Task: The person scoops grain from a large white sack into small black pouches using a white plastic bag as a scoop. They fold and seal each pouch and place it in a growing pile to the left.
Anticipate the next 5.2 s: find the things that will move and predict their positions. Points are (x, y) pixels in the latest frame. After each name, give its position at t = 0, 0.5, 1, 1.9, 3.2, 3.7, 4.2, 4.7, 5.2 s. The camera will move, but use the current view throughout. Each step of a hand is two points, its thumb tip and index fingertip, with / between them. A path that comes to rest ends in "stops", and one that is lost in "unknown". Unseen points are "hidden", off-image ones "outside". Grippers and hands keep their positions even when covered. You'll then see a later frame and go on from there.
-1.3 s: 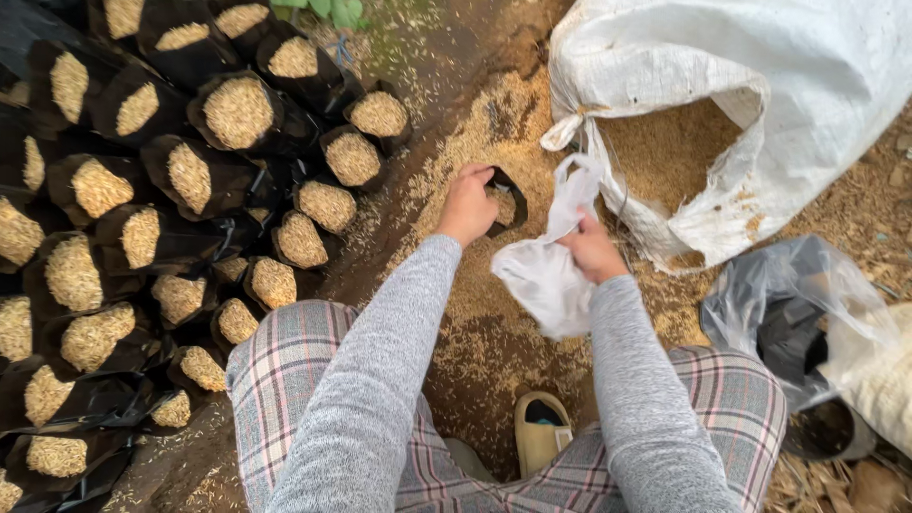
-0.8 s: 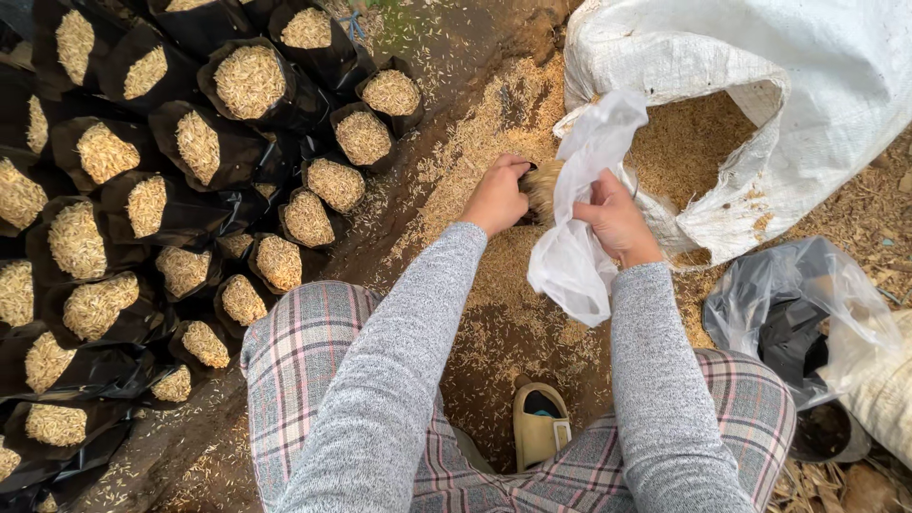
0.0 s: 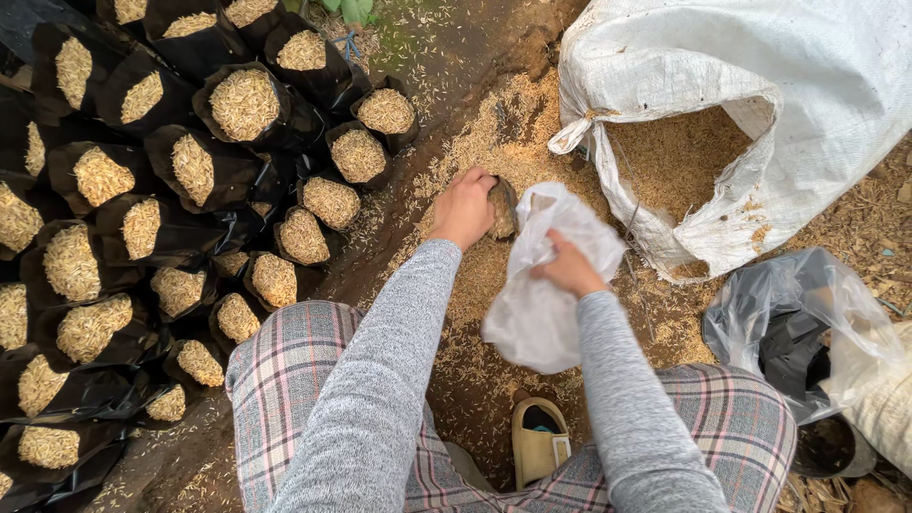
small black pouch of grain: (500, 208) (495, 206) (499, 184) (511, 190) (525, 197) (508, 212) (511, 213) (535, 217) (544, 222)
white plastic bag: (549, 281) (528, 287) (528, 284) (549, 240) (545, 324) stops
left hand: (482, 206)/(492, 184) (476, 200)/(474, 188) (482, 198)/(477, 175) (491, 194)/(499, 168) (496, 201)/(505, 161) (482, 219)/(486, 184) (479, 216)/(484, 192) (500, 215)/(506, 203) (498, 259)/(522, 193)
right hand: (530, 273)/(550, 226) (500, 295)/(515, 267) (503, 291)/(506, 258) (550, 215)/(556, 196) (562, 212)/(554, 223) (532, 229)/(534, 240) (545, 222)/(549, 232) (576, 196)/(567, 205) (599, 191)/(590, 196)

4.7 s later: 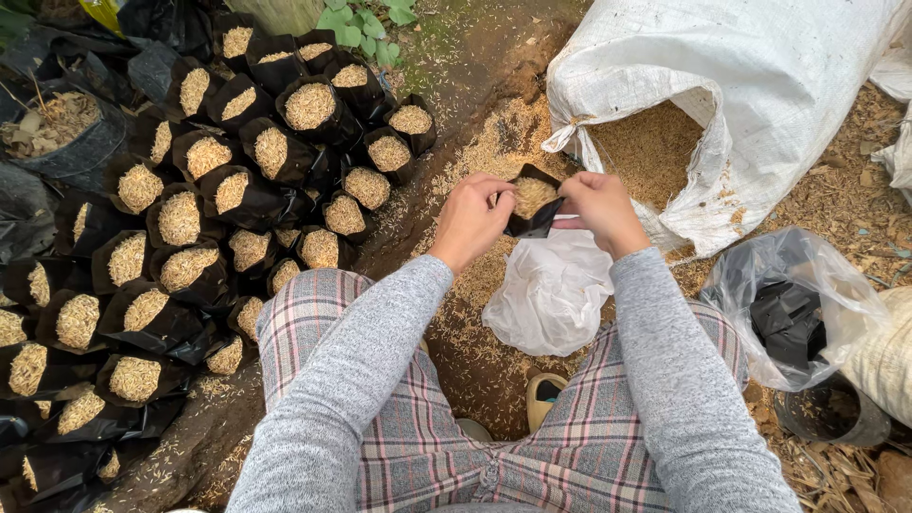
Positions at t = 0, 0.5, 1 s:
small black pouch of grain: (533, 201) (540, 202) (510, 158)
left hand: (503, 196)/(508, 189) (503, 233)/(521, 183) (504, 203)/(488, 154)
right hand: (565, 184)/(560, 193) (582, 173)/(575, 178) (543, 189)/(543, 191)

